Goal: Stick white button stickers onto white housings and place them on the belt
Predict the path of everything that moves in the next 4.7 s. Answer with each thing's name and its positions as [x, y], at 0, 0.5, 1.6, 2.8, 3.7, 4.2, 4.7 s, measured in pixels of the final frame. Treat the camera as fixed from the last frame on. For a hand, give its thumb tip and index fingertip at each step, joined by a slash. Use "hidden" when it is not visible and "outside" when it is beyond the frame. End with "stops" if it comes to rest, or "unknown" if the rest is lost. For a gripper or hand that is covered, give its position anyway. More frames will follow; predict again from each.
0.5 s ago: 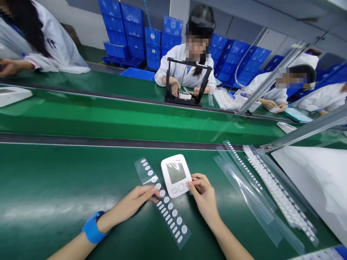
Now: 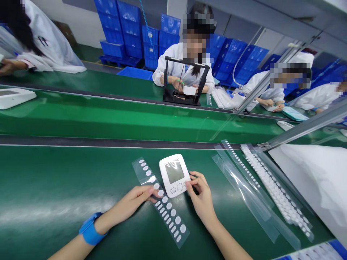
white housing with display: [175, 175] [175, 175] [166, 170] [183, 94] stops
clear sheet of white button stickers: [161, 201] [161, 201] [163, 204] [149, 174] [156, 168] [176, 167] [194, 166]
white housing with display: [15, 97] [15, 97] [15, 97] [15, 97] [15, 97] [92, 102] [138, 147]
left hand: [157, 188]/[162, 197] [156, 189]/[161, 198] [156, 190]/[165, 194] [150, 181]/[155, 171] [143, 171]/[149, 169] [103, 110]/[74, 105] [129, 158]/[130, 131]
right hand: [188, 182]/[188, 186] [187, 181]/[188, 174] [178, 173]/[176, 161] [160, 182]/[156, 180] [166, 177]/[164, 179] unknown

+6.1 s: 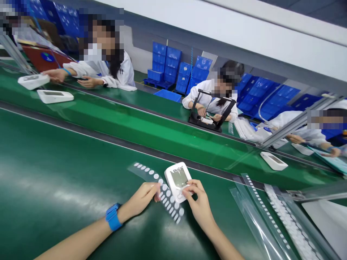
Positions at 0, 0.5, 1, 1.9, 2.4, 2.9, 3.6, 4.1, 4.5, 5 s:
clear sheet of white button stickers: [161, 189] [163, 205] [163, 205] [167, 204] [168, 199] [165, 197] stops
left hand: [161, 181]/[158, 199] [165, 195]/[157, 213] [166, 193]/[159, 212] [170, 198]/[165, 217] [172, 198]/[169, 215] [173, 202]/[166, 221] [167, 194]/[167, 208] stops
right hand: [185, 189]/[184, 193] [182, 194]/[182, 197] [182, 194]/[182, 196] [186, 192]/[184, 193] [186, 197]/[183, 199] [175, 207]/[173, 209] [195, 187]/[193, 188] stops

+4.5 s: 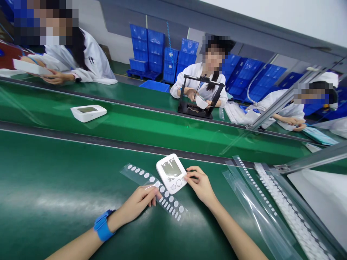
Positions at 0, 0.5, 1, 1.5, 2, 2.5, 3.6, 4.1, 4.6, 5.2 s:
clear sheet of white button stickers: [157, 189] [157, 189] [156, 189] [158, 189] [157, 191] [152, 182] [195, 198] [203, 190] [210, 185] [200, 188]
white housing with display: [172, 173] [172, 173] [172, 173] [172, 173] [171, 163] [189, 119] [199, 107] stops
white housing with display: [88, 113] [88, 113] [88, 113] [88, 113] [88, 113] [88, 113] [88, 113] [88, 113] [170, 135] [186, 191]
left hand: [159, 188]/[162, 201] [159, 189]/[162, 201] [159, 189]/[162, 201] [160, 189]/[162, 202] [159, 187]/[166, 193] [154, 186]/[161, 181] [205, 208]/[204, 189] [164, 138]/[157, 134] [163, 151]/[156, 130] [179, 213]/[180, 204]
right hand: [185, 177]/[185, 180] [185, 177]/[185, 180] [185, 177]/[185, 180] [185, 175]/[184, 169] [182, 150]/[178, 153] [185, 119]/[190, 115] [206, 209]/[203, 212] [213, 203]/[210, 204] [221, 197]/[217, 198] [203, 195]/[202, 197]

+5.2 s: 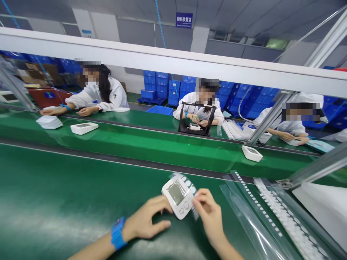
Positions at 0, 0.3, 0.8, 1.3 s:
clear sheet of white button stickers: [191, 195] [165, 212] stops
left hand: [171, 217]/[173, 211] [172, 219]/[173, 242] [166, 211]/[163, 221] [168, 210]/[167, 220]
right hand: [193, 202]/[192, 204] [175, 225]/[174, 229] [182, 206]/[182, 209] [182, 206]/[182, 208]

